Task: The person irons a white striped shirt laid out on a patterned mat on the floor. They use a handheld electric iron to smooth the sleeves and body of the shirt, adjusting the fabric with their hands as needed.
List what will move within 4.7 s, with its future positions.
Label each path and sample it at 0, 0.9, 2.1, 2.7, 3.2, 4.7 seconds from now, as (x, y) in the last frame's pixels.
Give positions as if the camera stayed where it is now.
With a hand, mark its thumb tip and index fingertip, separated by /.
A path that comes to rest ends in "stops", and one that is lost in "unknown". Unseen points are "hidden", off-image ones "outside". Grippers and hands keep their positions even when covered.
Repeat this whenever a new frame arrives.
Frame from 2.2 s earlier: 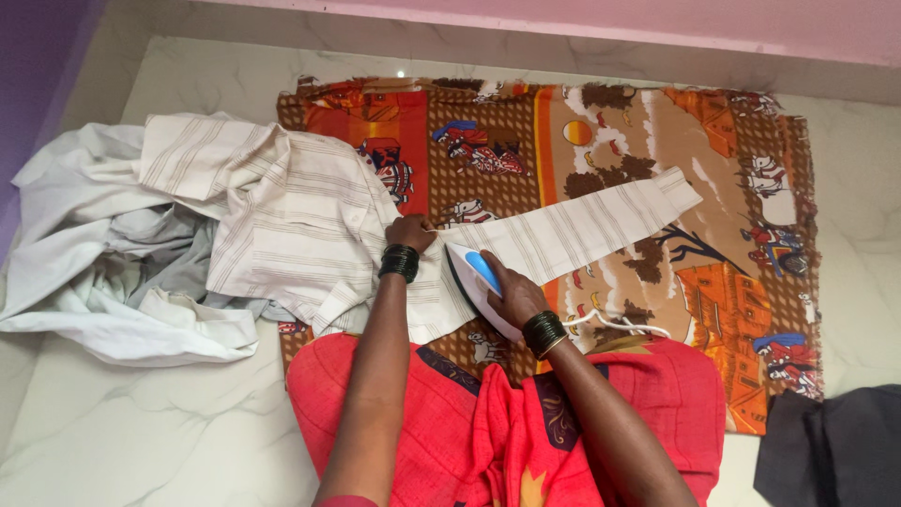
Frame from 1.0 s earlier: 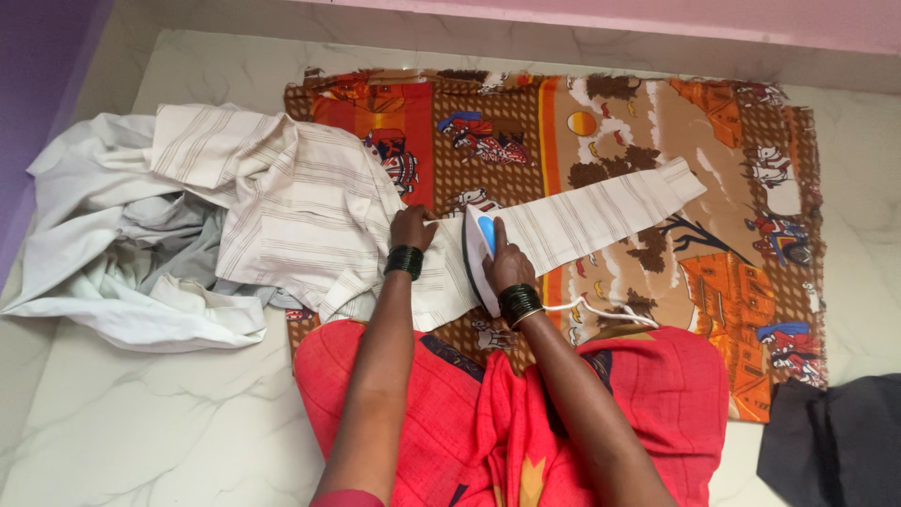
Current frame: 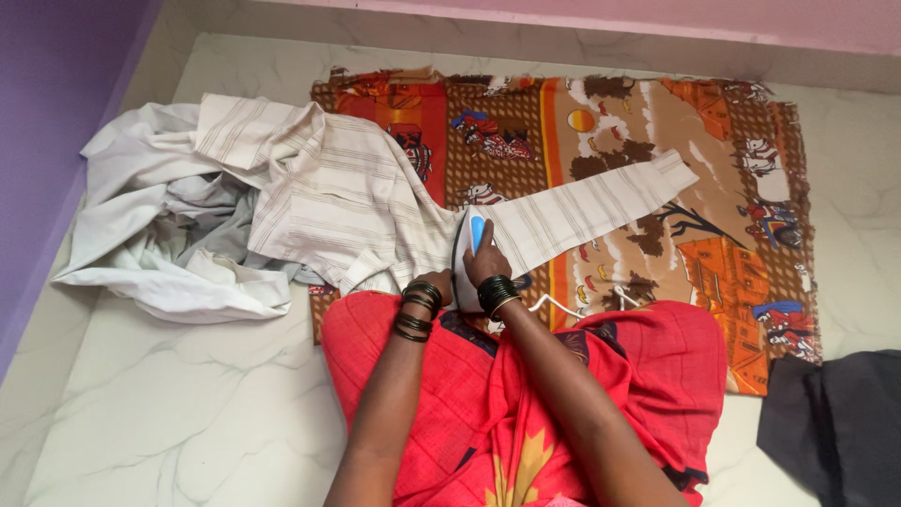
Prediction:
white and blue electric iron: (473, 256) (489, 246) (537, 236) (604, 217) (609, 211) (658, 213)
left hand: (444, 294)/(446, 278) (446, 295)/(449, 250) (453, 287)/(462, 243) (454, 280)/(459, 240) (456, 279)/(457, 234) (459, 285)/(451, 226)
right hand: (467, 251)/(495, 219) (490, 243)/(505, 206) (544, 234)/(560, 197) (609, 207)/(634, 178) (615, 203)/(638, 173) (671, 217)/(701, 191)

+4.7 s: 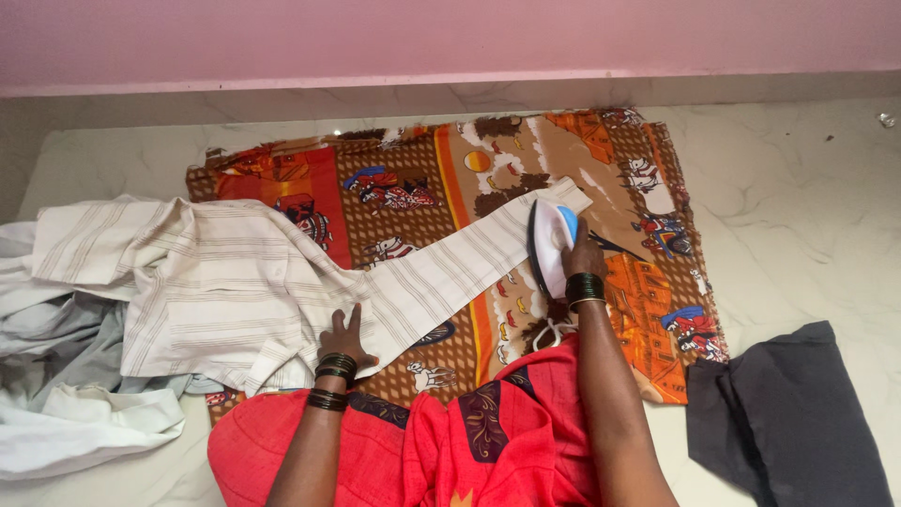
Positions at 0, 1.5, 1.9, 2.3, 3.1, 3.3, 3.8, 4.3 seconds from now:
white and blue electric iron: (553, 245) (525, 251) (542, 228) (549, 235) (496, 269) (507, 267) (549, 258) (489, 274)
left hand: (376, 364)/(356, 303) (367, 353)/(372, 352) (366, 354)/(369, 356) (376, 346)/(372, 347) (375, 357)/(364, 335) (368, 360)/(359, 329) (353, 346)/(346, 308) (352, 352)/(344, 303)
right hand: (566, 248)/(584, 219) (522, 245)/(553, 213) (540, 216)/(579, 194) (548, 223)/(584, 199) (491, 260)/(523, 227) (505, 261)/(534, 226) (541, 264)/(567, 234) (502, 292)/(507, 255)

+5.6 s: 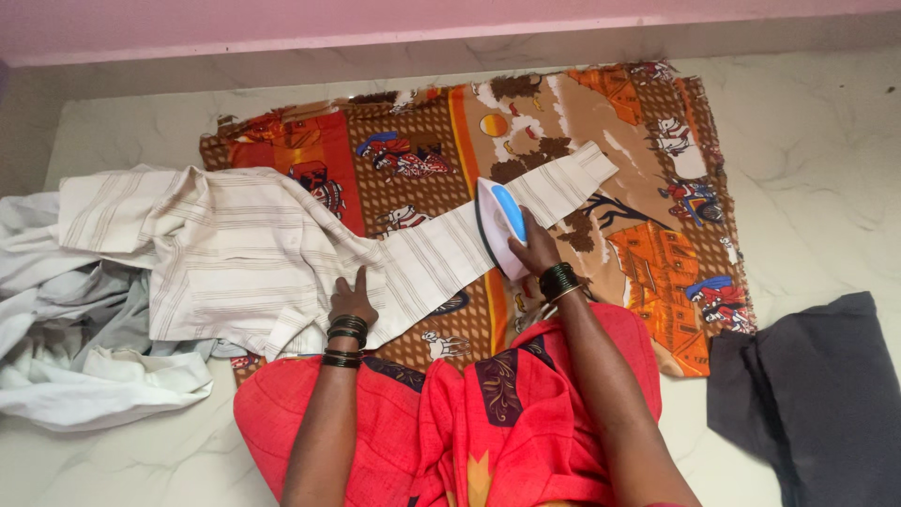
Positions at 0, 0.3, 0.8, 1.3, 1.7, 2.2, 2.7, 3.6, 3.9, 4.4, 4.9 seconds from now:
white and blue electric iron: (503, 228) (502, 248) (486, 235) (465, 270) (464, 257) (450, 276) (429, 263) (410, 280) (443, 258) (419, 275) (408, 290)
right hand: (509, 239)/(522, 203) (511, 261)/(523, 227) (492, 248)/(504, 213) (472, 284)/(479, 243) (469, 267)/(479, 227) (455, 288)/(461, 245) (430, 271)/(441, 227) (415, 291)/(419, 242) (448, 267)/(455, 219) (411, 277)/(425, 256) (394, 276)/(409, 273)

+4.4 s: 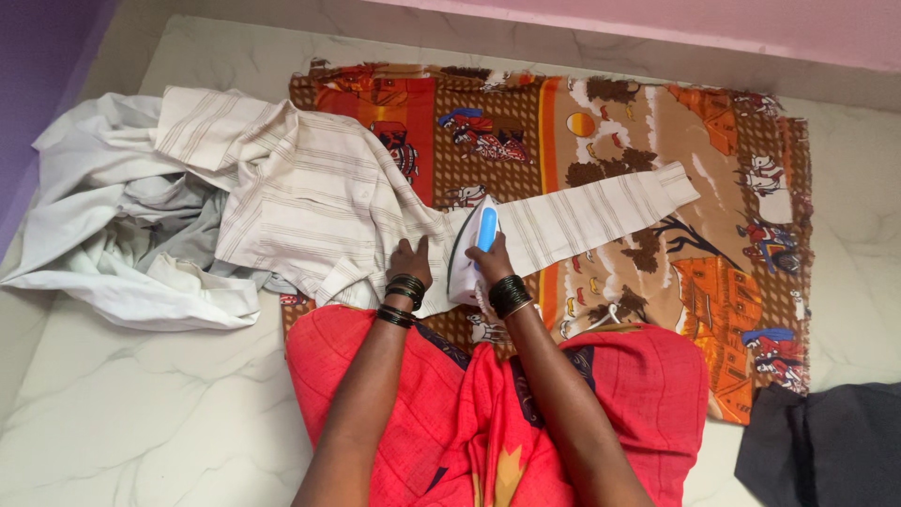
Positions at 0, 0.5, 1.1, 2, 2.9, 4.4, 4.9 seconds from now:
white and blue electric iron: (476, 251) (464, 263) (503, 246) (558, 234) (588, 222) (603, 231) (628, 218)
right hand: (468, 251)/(485, 234) (454, 245)/(467, 246) (497, 231)/(516, 231) (559, 219)/(577, 218) (588, 201)/(613, 204) (626, 216)/(625, 213) (643, 195)/(654, 195)

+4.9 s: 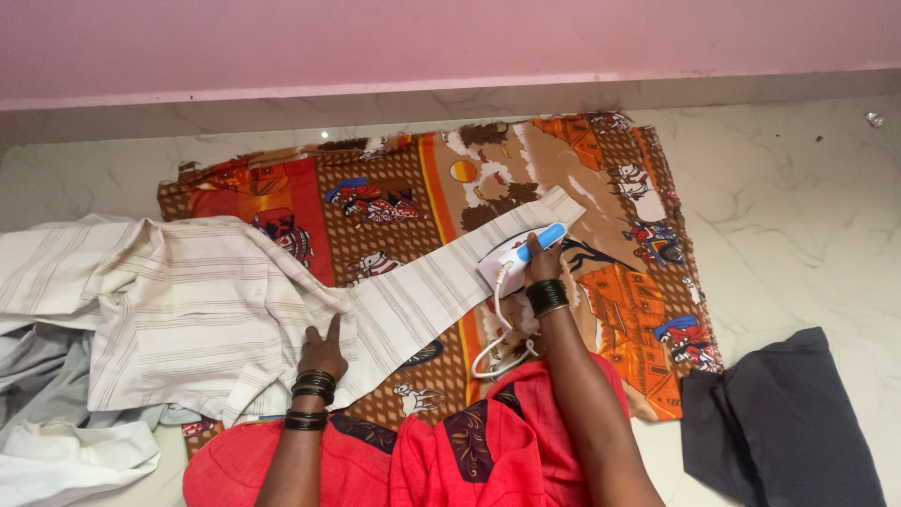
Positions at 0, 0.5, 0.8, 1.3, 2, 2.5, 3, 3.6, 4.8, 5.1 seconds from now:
white and blue electric iron: (522, 256) (520, 248) (514, 255) (511, 255) (494, 270) (480, 277) (467, 288) (469, 303) (420, 339) (405, 329)
left hand: (334, 359)/(335, 313) (334, 358)/(336, 313) (335, 360)/(336, 314) (335, 361)/(336, 316) (336, 359)/(337, 314) (337, 361)/(337, 317) (337, 360)/(338, 316) (344, 360)/(341, 319) (352, 355)/(332, 326) (350, 355)/(332, 325)
right hand: (528, 234)/(538, 230) (529, 223)/(532, 224) (525, 233)/(524, 232) (521, 234)/(521, 231) (500, 252)/(499, 248) (483, 259)/(482, 253) (466, 275)/(464, 265) (465, 301)/(473, 267) (437, 344)/(420, 300) (417, 336)/(402, 291)

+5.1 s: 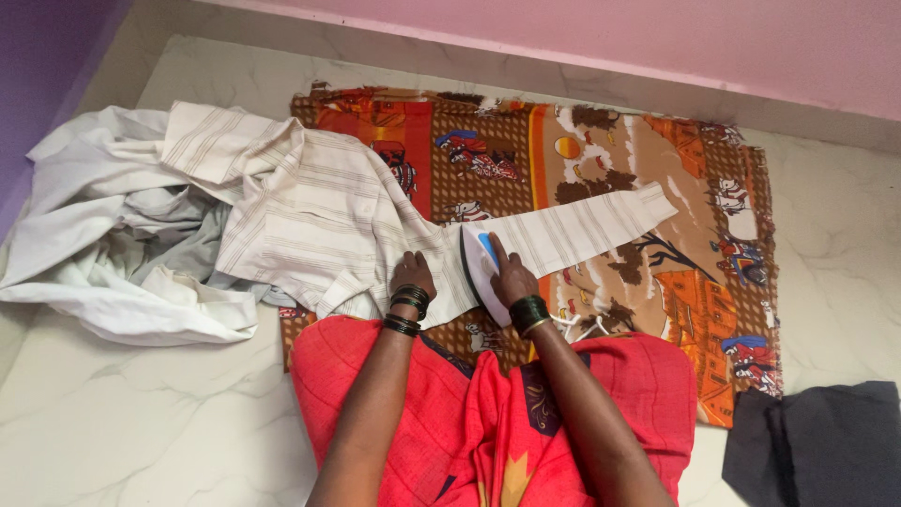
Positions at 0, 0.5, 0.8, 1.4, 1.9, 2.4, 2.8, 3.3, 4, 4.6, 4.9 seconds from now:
white and blue electric iron: (484, 270) (454, 296) (457, 302) (568, 263) (668, 267) (691, 268) (704, 298) stops
white striped shirt: (343, 224) (343, 224) (343, 224) (343, 224) (343, 224) (340, 221) (345, 226) (345, 234) (348, 224) (323, 218) (199, 244)
left hand: (425, 283)/(415, 254) (427, 278)/(417, 253) (428, 280)/(422, 252) (423, 294)/(417, 253) (456, 304)/(450, 274) (450, 312)/(450, 293) (447, 271)/(439, 266) (438, 297)/(445, 275) (387, 274)/(404, 256) (294, 259)/(283, 249) unknown
right hand: (497, 278)/(494, 233) (469, 306)/(462, 262) (476, 312)/(467, 271) (579, 262)/(588, 228) (677, 264)/(704, 242) (674, 263)/(695, 245) (622, 290)/(626, 280) (617, 285)/(621, 257) (619, 243)/(621, 239) (568, 245)/(564, 236) (492, 294)/(490, 286)

